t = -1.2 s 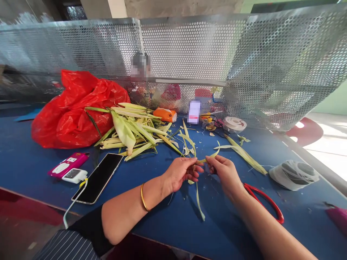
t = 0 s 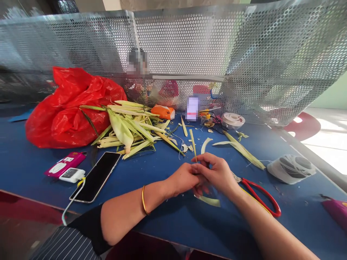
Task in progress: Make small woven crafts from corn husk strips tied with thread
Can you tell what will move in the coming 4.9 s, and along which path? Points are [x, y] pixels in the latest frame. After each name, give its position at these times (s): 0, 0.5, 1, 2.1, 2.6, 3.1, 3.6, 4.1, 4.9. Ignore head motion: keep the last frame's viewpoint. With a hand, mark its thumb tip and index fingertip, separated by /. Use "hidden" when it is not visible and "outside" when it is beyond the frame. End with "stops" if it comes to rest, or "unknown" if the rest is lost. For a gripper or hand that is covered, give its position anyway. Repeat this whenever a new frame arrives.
woven corn husk strips tied with thread: [198, 165] [186, 162] [185, 158] [186, 159] [185, 157] [187, 159] [189, 164] [187, 159] [190, 158]
left hand: [211, 178]/[208, 186] [191, 153]/[196, 157] [188, 151]/[192, 153] [187, 156]/[191, 156] [189, 156]/[190, 154] [188, 155]/[191, 154] [195, 156]/[195, 160] [188, 155]/[190, 157] [191, 156]/[191, 160]
right hand: [195, 161]/[195, 163] [188, 180]/[184, 179] [190, 174]/[190, 178] [186, 176]/[182, 177] [186, 180]/[182, 180] [195, 165]/[189, 166] [197, 161]/[195, 161] [193, 169]/[185, 170] [196, 158]/[194, 161]

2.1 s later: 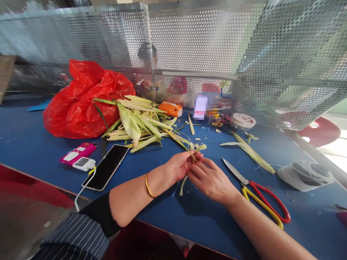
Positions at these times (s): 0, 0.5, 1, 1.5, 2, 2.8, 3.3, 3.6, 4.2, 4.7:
woven corn husk strips tied with thread: [192, 156] [193, 155] [194, 156] [195, 162] [194, 157] [197, 156] [197, 151] [198, 152] [201, 156] [199, 155]
left hand: [194, 153]/[198, 153] [196, 154]/[198, 152] [195, 152]/[198, 152] [202, 155]/[202, 158] [195, 153]/[197, 155] [198, 154]/[198, 158] [199, 145]/[200, 152] [198, 144]/[199, 151] [203, 154]/[198, 159] [200, 152]/[199, 157]
right hand: [192, 173]/[189, 174] [192, 177]/[188, 177] [202, 162]/[196, 164] [205, 159]/[203, 159] [200, 167]/[191, 167] [203, 156]/[201, 159] [204, 156]/[205, 161] [207, 156]/[205, 158] [205, 158]/[208, 144] [211, 157]/[205, 154]

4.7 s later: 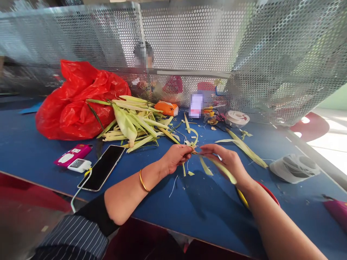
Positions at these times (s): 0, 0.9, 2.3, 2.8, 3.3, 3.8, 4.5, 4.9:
woven corn husk strips tied with thread: [194, 152] [193, 157] [200, 153] [198, 152] [192, 149] [197, 155] [200, 155] [201, 158]
left hand: [194, 150]/[194, 154] [198, 153]/[197, 157] [203, 152]/[199, 162] [197, 154]/[196, 162] [190, 146]/[196, 149] [197, 154]/[201, 158] [199, 155]/[196, 160] [200, 158]/[197, 162]
right hand: [205, 154]/[199, 151] [201, 158]/[197, 159] [199, 154]/[205, 158] [196, 160]/[198, 156] [195, 160]/[196, 166] [221, 142]/[220, 141] [205, 153]/[207, 158] [204, 155]/[206, 159]

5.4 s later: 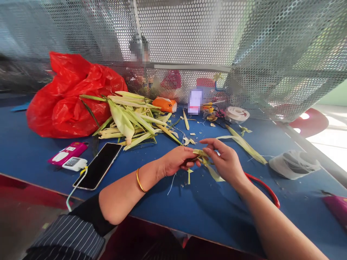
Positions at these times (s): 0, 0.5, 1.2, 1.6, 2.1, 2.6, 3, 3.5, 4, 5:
woven corn husk strips tied with thread: [201, 155] [202, 162] [205, 172] [201, 167] [191, 147] [199, 158] [200, 160] [189, 144] [186, 141] [192, 147]
left hand: [202, 155]/[201, 161] [208, 158]/[203, 167] [204, 173]/[209, 183] [206, 160]/[203, 174] [191, 141]/[196, 149] [202, 147]/[208, 168] [201, 154]/[206, 169] [189, 138]/[198, 142] [184, 136]/[192, 142] [202, 152]/[201, 153]
right hand: [205, 148]/[200, 144] [200, 153]/[202, 158] [211, 141]/[212, 145] [201, 148]/[200, 154] [198, 154]/[204, 164] [200, 147]/[202, 158] [215, 137]/[211, 143] [185, 156]/[188, 168] [197, 164]/[206, 170] [202, 150]/[198, 151]

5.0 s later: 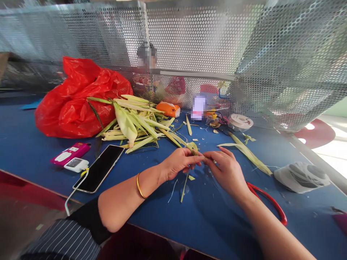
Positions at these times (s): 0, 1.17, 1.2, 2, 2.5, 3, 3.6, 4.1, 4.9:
woven corn husk strips tied with thread: [195, 153] [208, 173] [208, 174] [197, 154] [203, 166] [200, 160] [207, 172] [200, 158] [196, 156]
left hand: [206, 159]/[205, 160] [218, 176]/[215, 193] [219, 173]/[216, 191] [199, 151]/[203, 155] [209, 164]/[211, 173] [201, 156]/[204, 162] [216, 181]/[216, 190] [202, 152]/[209, 162] [199, 153]/[204, 155]
right hand: [206, 157]/[202, 158] [207, 155]/[205, 158] [208, 154]/[205, 156] [206, 161]/[207, 166] [206, 155]/[209, 162] [205, 160]/[208, 168] [202, 162]/[204, 168] [211, 153]/[212, 164] [203, 159]/[205, 168]

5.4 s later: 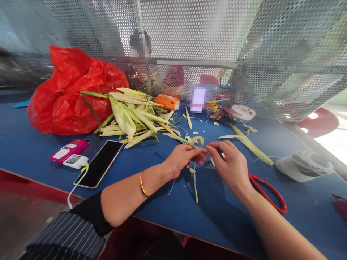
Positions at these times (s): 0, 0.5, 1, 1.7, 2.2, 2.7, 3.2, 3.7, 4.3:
woven corn husk strips tied with thread: [198, 149] [203, 156] [196, 148] [195, 148] [200, 146] [203, 146] [200, 153] [201, 164] [188, 148]
left hand: [205, 149]/[208, 155] [208, 159]/[211, 161] [199, 143]/[203, 146] [199, 143]/[204, 146] [203, 149]/[209, 146] [198, 141]/[212, 146] [205, 150]/[205, 151] [218, 169]/[213, 175] [192, 142]/[197, 145]
right hand: [207, 147]/[206, 151] [204, 148]/[206, 156] [200, 153]/[202, 162] [204, 150]/[204, 158] [208, 146]/[205, 145] [213, 144]/[211, 148] [209, 146]/[205, 150] [198, 155]/[199, 161] [195, 167]/[191, 168]

